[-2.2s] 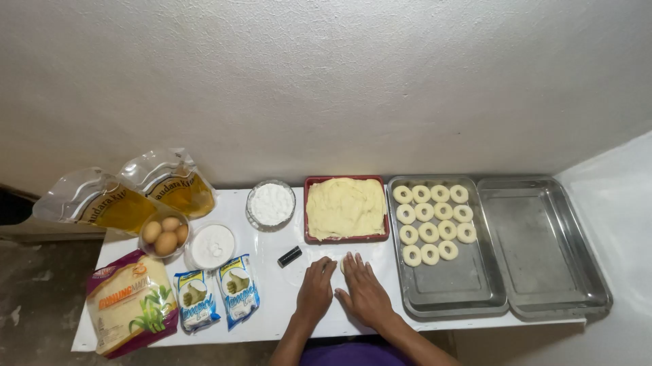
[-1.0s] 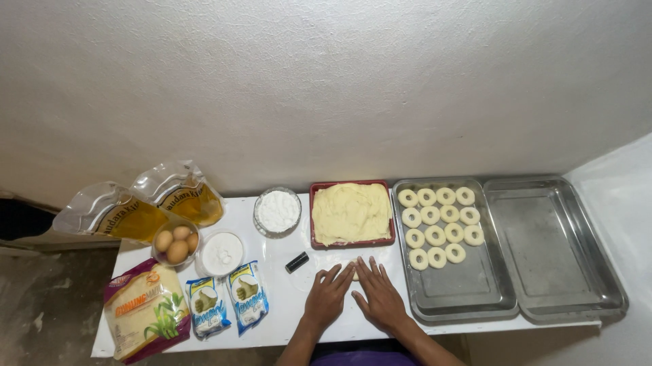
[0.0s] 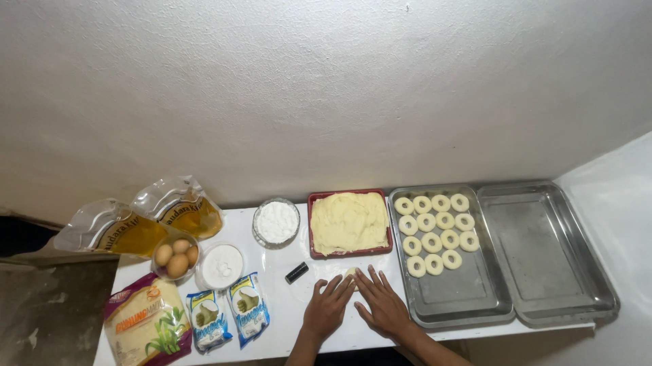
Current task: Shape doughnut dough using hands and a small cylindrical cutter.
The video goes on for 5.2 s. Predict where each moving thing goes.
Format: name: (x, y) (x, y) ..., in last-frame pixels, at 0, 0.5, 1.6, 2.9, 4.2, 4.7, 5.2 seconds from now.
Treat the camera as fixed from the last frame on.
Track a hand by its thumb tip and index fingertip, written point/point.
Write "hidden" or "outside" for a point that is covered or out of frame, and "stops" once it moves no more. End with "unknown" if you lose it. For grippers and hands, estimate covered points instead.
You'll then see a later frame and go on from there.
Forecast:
left hand: (343, 301)/(352, 283) (343, 301)/(353, 285) (336, 301)/(343, 282) (339, 302)/(350, 282) (337, 302)/(340, 277) stops

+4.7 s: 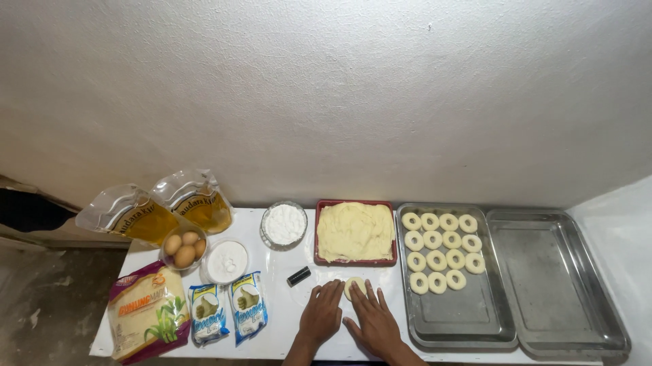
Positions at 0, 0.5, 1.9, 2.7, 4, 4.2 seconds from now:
right hand: (346, 319)/(352, 287) (344, 315)/(350, 283) (349, 319)/(356, 286) (344, 314)/(353, 280) (354, 288)/(365, 281) (353, 290)/(364, 282)

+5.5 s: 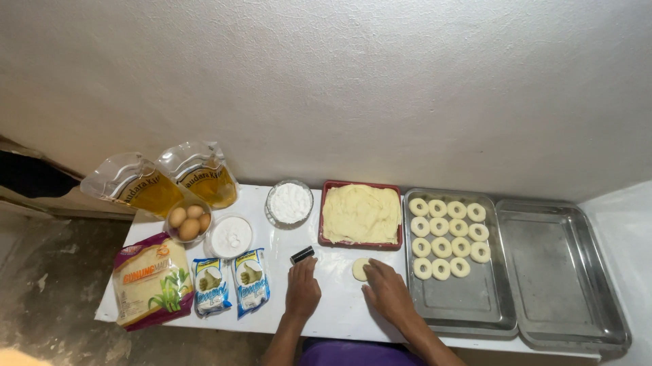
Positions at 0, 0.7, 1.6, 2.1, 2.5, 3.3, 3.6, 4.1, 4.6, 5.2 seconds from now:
small round dough piece: (362, 268) (329, 266) (353, 290) (368, 273) (367, 276) (364, 275) stops
left hand: (309, 279)/(315, 259) (307, 276)/(308, 257) (308, 275)/(311, 260) (307, 276)/(310, 260) (307, 276)/(310, 261) (310, 276)/(312, 261) (313, 277)/(313, 262) (322, 278)/(327, 263) (346, 293)/(359, 275) (347, 295)/(356, 280)
right hand: (366, 288)/(367, 267) (331, 279)/(329, 257) (353, 301)/(350, 283) (371, 276)/(375, 258) (364, 286)/(375, 266) (372, 287)/(374, 267) (355, 302)/(366, 269) (354, 308)/(364, 273) stops

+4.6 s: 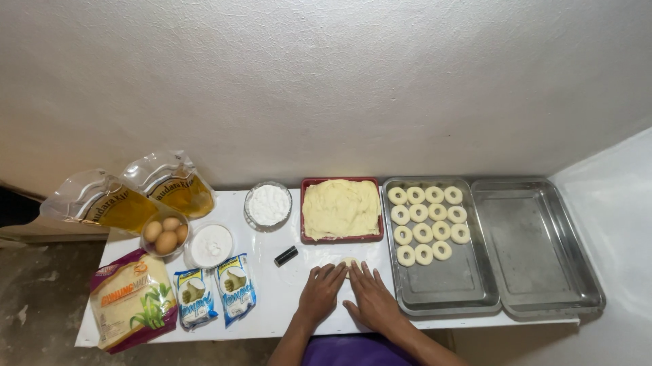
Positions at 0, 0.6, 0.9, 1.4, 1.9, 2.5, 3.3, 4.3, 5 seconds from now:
right hand: (346, 303)/(351, 267) (344, 301)/(349, 265) (341, 301)/(347, 264) (344, 302)/(351, 266) (344, 301)/(351, 264) (346, 296)/(348, 264) (348, 298)/(357, 264) (348, 299)/(354, 268) (380, 266)/(378, 260)

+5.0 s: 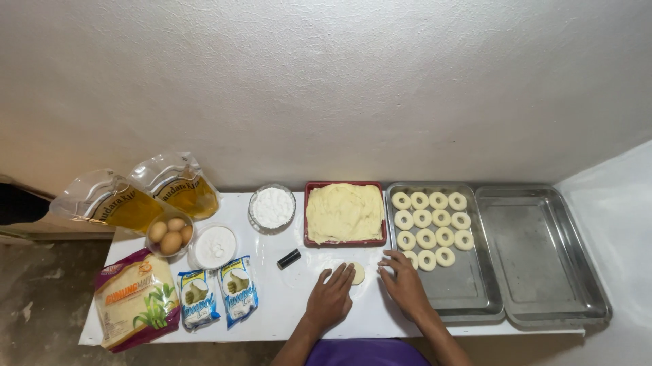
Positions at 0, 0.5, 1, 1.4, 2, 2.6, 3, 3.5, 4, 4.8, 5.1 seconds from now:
small dark cylindrical cutter: (288, 259) (288, 257) (316, 260) (350, 271) stops
left hand: (346, 295)/(352, 271) (292, 266)/(276, 247) (317, 267)/(315, 250) (347, 280)/(348, 264) (350, 280)/(350, 261) (348, 281)/(349, 263) (351, 282)/(345, 256) (352, 281)/(348, 264) stops
right hand: (382, 270)/(380, 264) (382, 268)/(381, 263) (380, 266)/(380, 265) (380, 266)/(380, 264) (380, 265)/(379, 264) (380, 266)/(379, 264) (380, 267)/(378, 266) (355, 279)/(351, 263) (350, 277)/(348, 265) stops

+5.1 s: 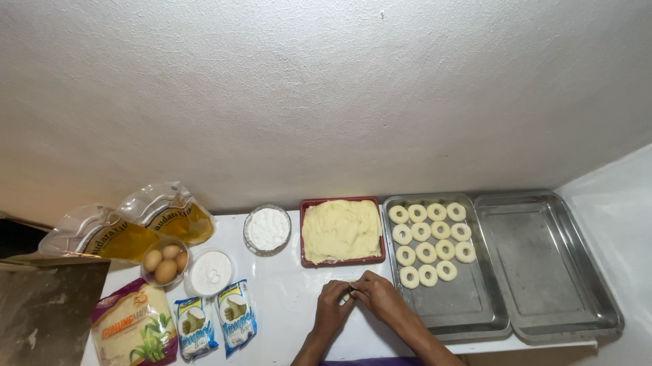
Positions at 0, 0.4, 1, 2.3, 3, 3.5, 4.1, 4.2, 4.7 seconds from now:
right hand: (353, 295)/(351, 285) (353, 293)/(352, 284) (353, 293)/(353, 284) (351, 293)/(352, 285) (349, 293)/(351, 286) (348, 292)/(351, 287) (354, 296)/(351, 284) (352, 296)/(353, 286) (357, 286)/(358, 272)

